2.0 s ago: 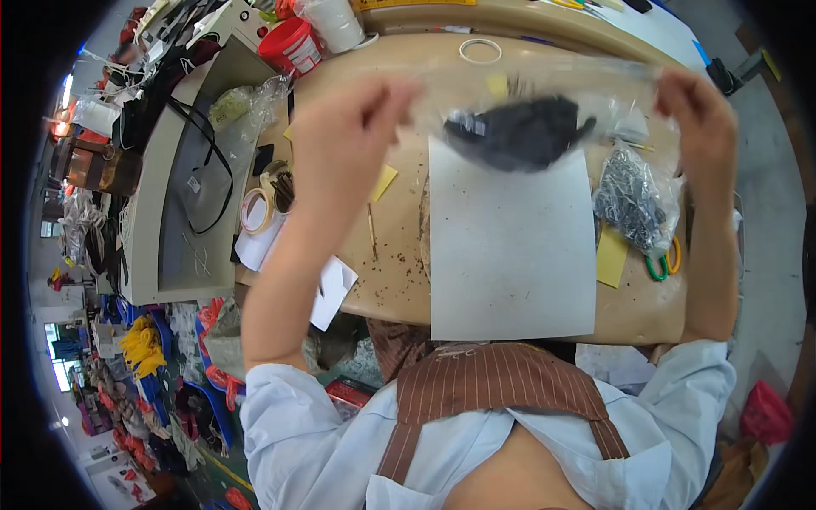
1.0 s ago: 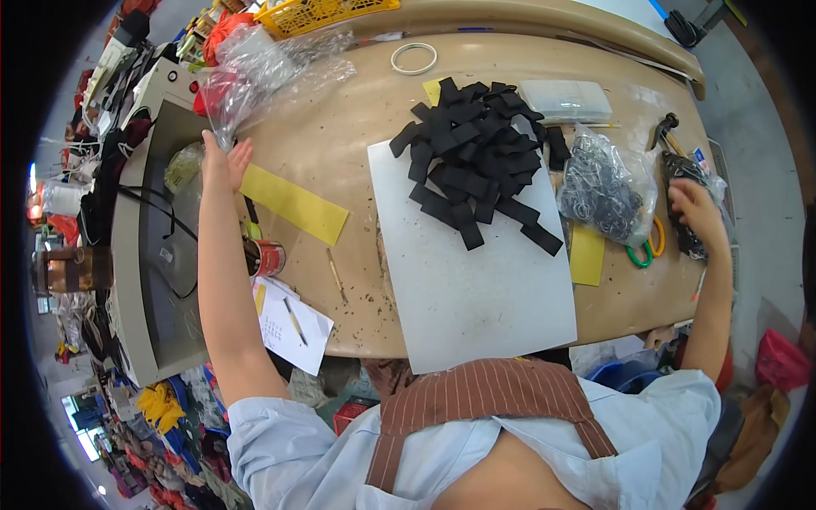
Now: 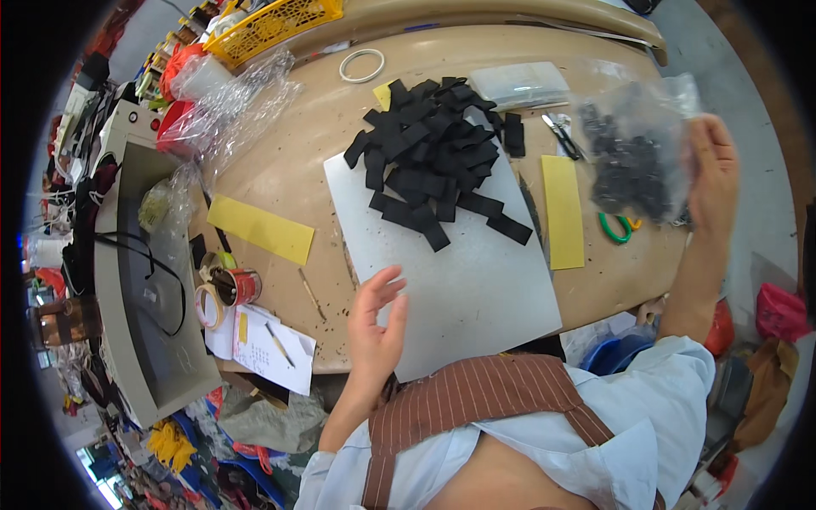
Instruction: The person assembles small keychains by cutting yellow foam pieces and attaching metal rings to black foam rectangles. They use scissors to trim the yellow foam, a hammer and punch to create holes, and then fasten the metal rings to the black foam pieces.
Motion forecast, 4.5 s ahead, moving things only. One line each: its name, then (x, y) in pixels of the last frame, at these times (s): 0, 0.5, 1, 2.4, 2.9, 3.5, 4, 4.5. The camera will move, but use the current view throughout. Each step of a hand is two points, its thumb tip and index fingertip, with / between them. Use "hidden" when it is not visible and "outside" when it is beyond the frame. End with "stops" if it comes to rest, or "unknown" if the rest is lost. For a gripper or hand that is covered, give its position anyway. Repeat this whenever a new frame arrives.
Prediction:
clear bag of metal rings: (634, 153) (525, 253) (517, 261) (541, 257) (536, 256) (530, 261) stops
left hand: (402, 300)/(392, 271) (448, 306)/(447, 280) (461, 260)/(448, 242) (495, 247)/(483, 245) (475, 263)/(466, 275) (481, 262)/(459, 275) (472, 255)/(458, 270) (466, 255)/(448, 272)
right hand: (695, 123)/(687, 124) (591, 201)/(581, 182) (520, 244)/(517, 231) (509, 244)/(506, 239) (506, 240)/(504, 235) (505, 241)/(505, 237) (504, 242)/(504, 235) (496, 239)/(501, 236)

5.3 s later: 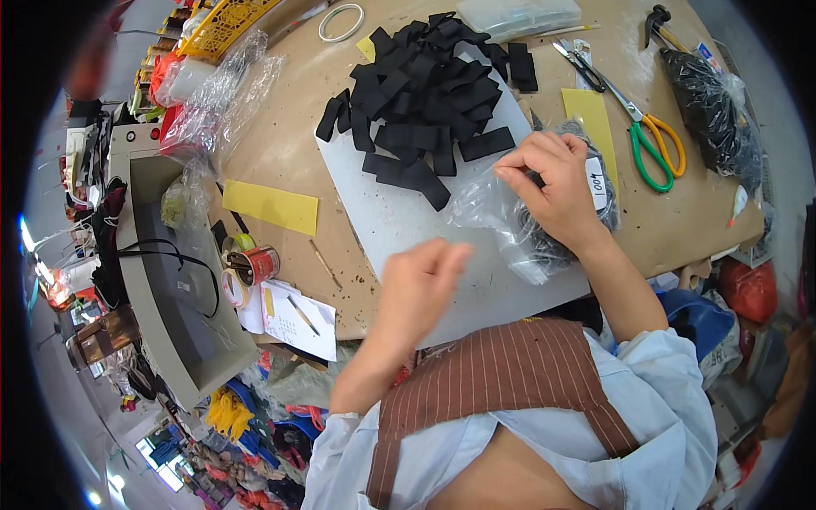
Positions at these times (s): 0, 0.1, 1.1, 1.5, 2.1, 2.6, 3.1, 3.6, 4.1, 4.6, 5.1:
clear bag of metal rings: (542, 210) (541, 210) (534, 208) (539, 208) (534, 199) (528, 201) (539, 191) (544, 191) (539, 193) (534, 198) (524, 202)
left hand: (463, 243)/(450, 271) (522, 242)/(493, 264) (435, 281)/(434, 309) (514, 265)/(512, 297) (486, 285)/(475, 321) (509, 271)/(501, 312) (486, 303)/(474, 320) (498, 296)/(522, 279) (508, 306)/(513, 305) (480, 318)/(494, 311) (457, 296)/(463, 294)
right hand: (507, 173)/(511, 174) (507, 177)/(509, 175) (504, 167)/(511, 158) (508, 169)/(515, 164) stops

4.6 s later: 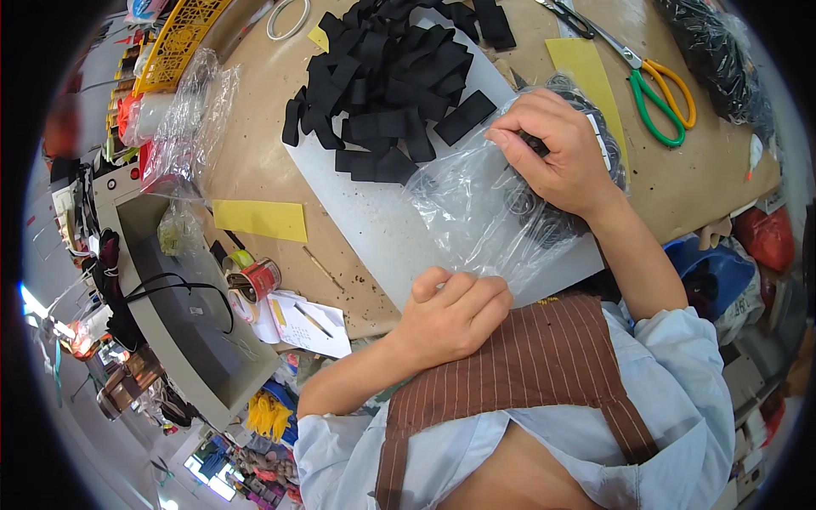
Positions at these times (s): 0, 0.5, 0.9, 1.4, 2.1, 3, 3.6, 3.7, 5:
clear bag of metal rings: (520, 189) (513, 194) (517, 195) (537, 175) (643, 43) (619, 36) (617, 54) stops
small bunch of metal rings: hidden hidden hidden hidden hidden (594, 88) (488, 266) (485, 265) (470, 260)
left hand: (486, 308)/(500, 301) (457, 291)/(464, 288) (422, 268)/(412, 235) (455, 251)/(453, 240) (468, 289)/(461, 269) (444, 281)/(443, 265) (481, 293)/(476, 238) (477, 292)/(472, 240) (467, 276)/(464, 258)
right hand: (498, 138)/(506, 135) (499, 142)/(505, 138) (504, 152)/(502, 136) (569, 177)/(561, 176) (710, 30)/(679, 8) (595, 109)/(589, 90) (517, 274)/(489, 281) (514, 274)/(487, 278) (484, 272)/(479, 262)

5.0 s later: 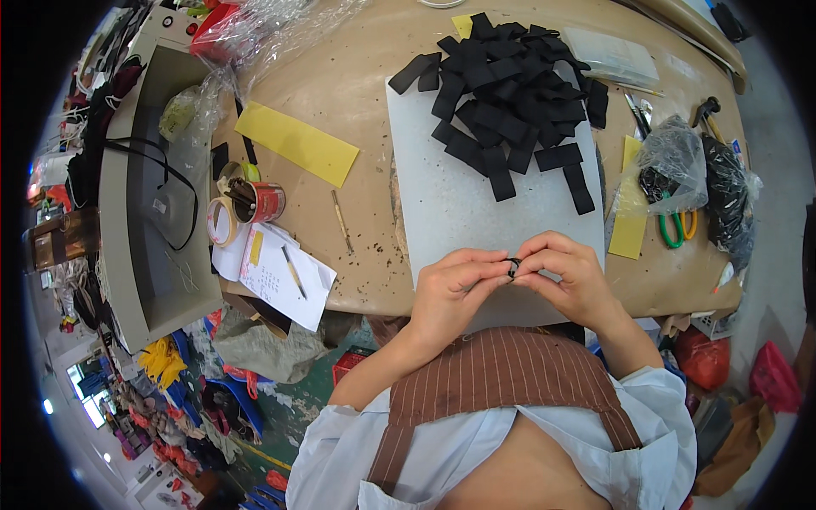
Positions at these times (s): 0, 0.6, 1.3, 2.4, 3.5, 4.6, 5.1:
pile of black rectangles: (506, 97) (506, 97) (506, 97) (506, 97) (492, 117) (500, 141) (495, 143)
clear bag of metal rings: (668, 170) (668, 170) (668, 170) (707, 161) (691, 165) (708, 160) (708, 160)
small bunch of metal rings: (513, 268) (513, 266) (514, 260) (536, 241) stops
left hand: (499, 281)/(507, 264) (501, 278)/(505, 261) (506, 269)/(510, 256) (356, 220)/(349, 201) (490, 152)/(490, 123) (486, 246)/(464, 186) (492, 238)/(470, 181)
right hand: (521, 282)/(523, 271) (521, 276)/(516, 256) (526, 260)/(520, 254) (715, 157)/(716, 155) (609, 219)/(631, 187) (489, 62)/(485, 21) (553, 18)/(540, 2)

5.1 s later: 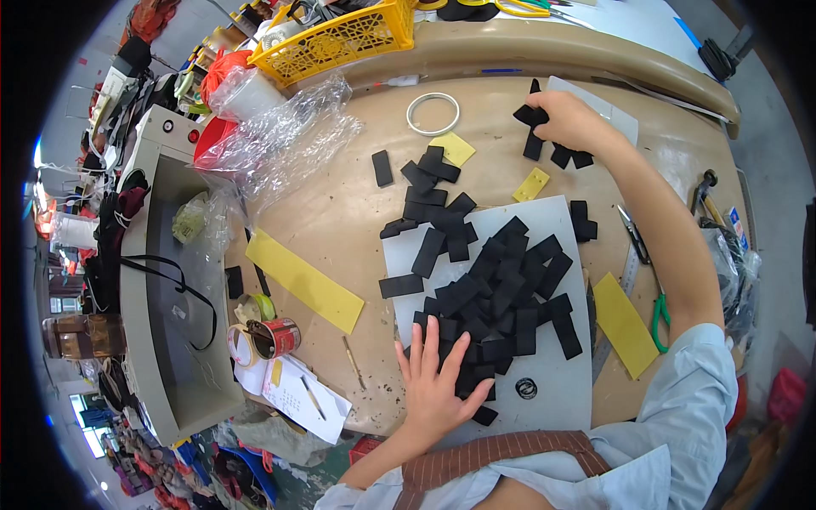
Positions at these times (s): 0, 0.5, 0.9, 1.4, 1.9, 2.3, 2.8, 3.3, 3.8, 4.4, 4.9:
small yellow template with holes: (530, 185) (525, 174) (564, 353) (512, 424) (496, 422) (494, 423) (496, 424) (641, 239) (641, 202) stops
single black rectangle: (482, 414) (482, 414) (478, 415) (479, 451) (480, 454) (484, 450) (488, 445) (492, 440) (435, 458) (440, 462) (462, 438)
long yellow strip: (625, 325) (625, 325) (625, 325) (625, 325) (625, 325) (625, 325) (625, 325) (625, 325) (636, 352) (510, 394) (530, 390)
left hand: (488, 381)/(467, 336) (494, 353)/(465, 300) (474, 402)/(477, 384) (483, 436)/(477, 411) (483, 434)/(463, 412) (482, 435)/(464, 412) (480, 437)/(463, 411) (474, 437)/(480, 426) (424, 441)/(407, 415) (443, 433)/(440, 416) (479, 435)/(460, 404)
right hand: (546, 130)/(532, 111) (541, 176)/(537, 163) (573, 350)/(560, 340) (520, 424)/(517, 417) (517, 423)/(507, 408) (522, 427)/(513, 420) (520, 429)/(512, 420) (634, 301)/(651, 274) (650, 347)/(649, 337) (512, 395)/(507, 384) (516, 421)/(505, 409)

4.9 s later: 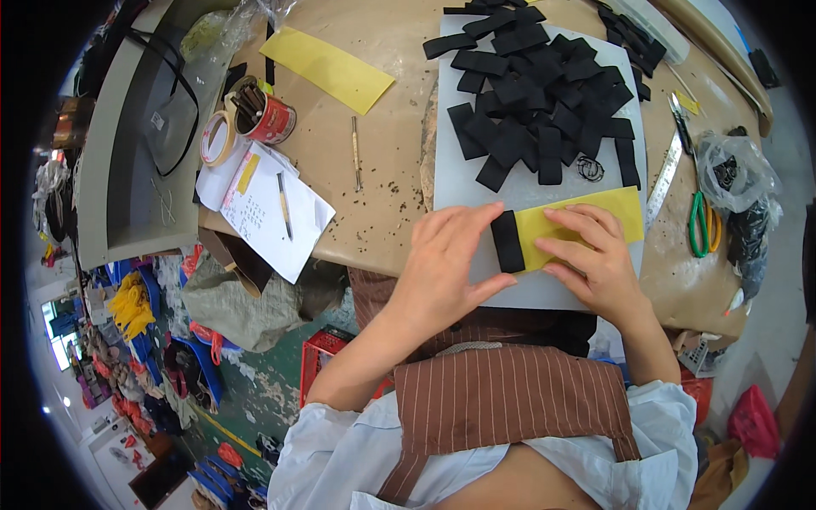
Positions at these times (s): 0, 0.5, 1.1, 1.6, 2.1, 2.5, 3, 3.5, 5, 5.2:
green and orange scissors: (704, 217) (704, 217) (704, 217) (704, 217) (704, 217) (704, 217) (704, 217) (701, 225) (572, 321) (570, 347)
left hand: (501, 281)/(501, 205) (508, 285)/(503, 206) (507, 286)/(500, 205) (507, 286)/(503, 208) (508, 288)/(506, 212) (500, 320)/(508, 252) (491, 337)/(497, 256) (497, 337)/(501, 254) (508, 271)/(507, 257) (505, 268)/(506, 261)

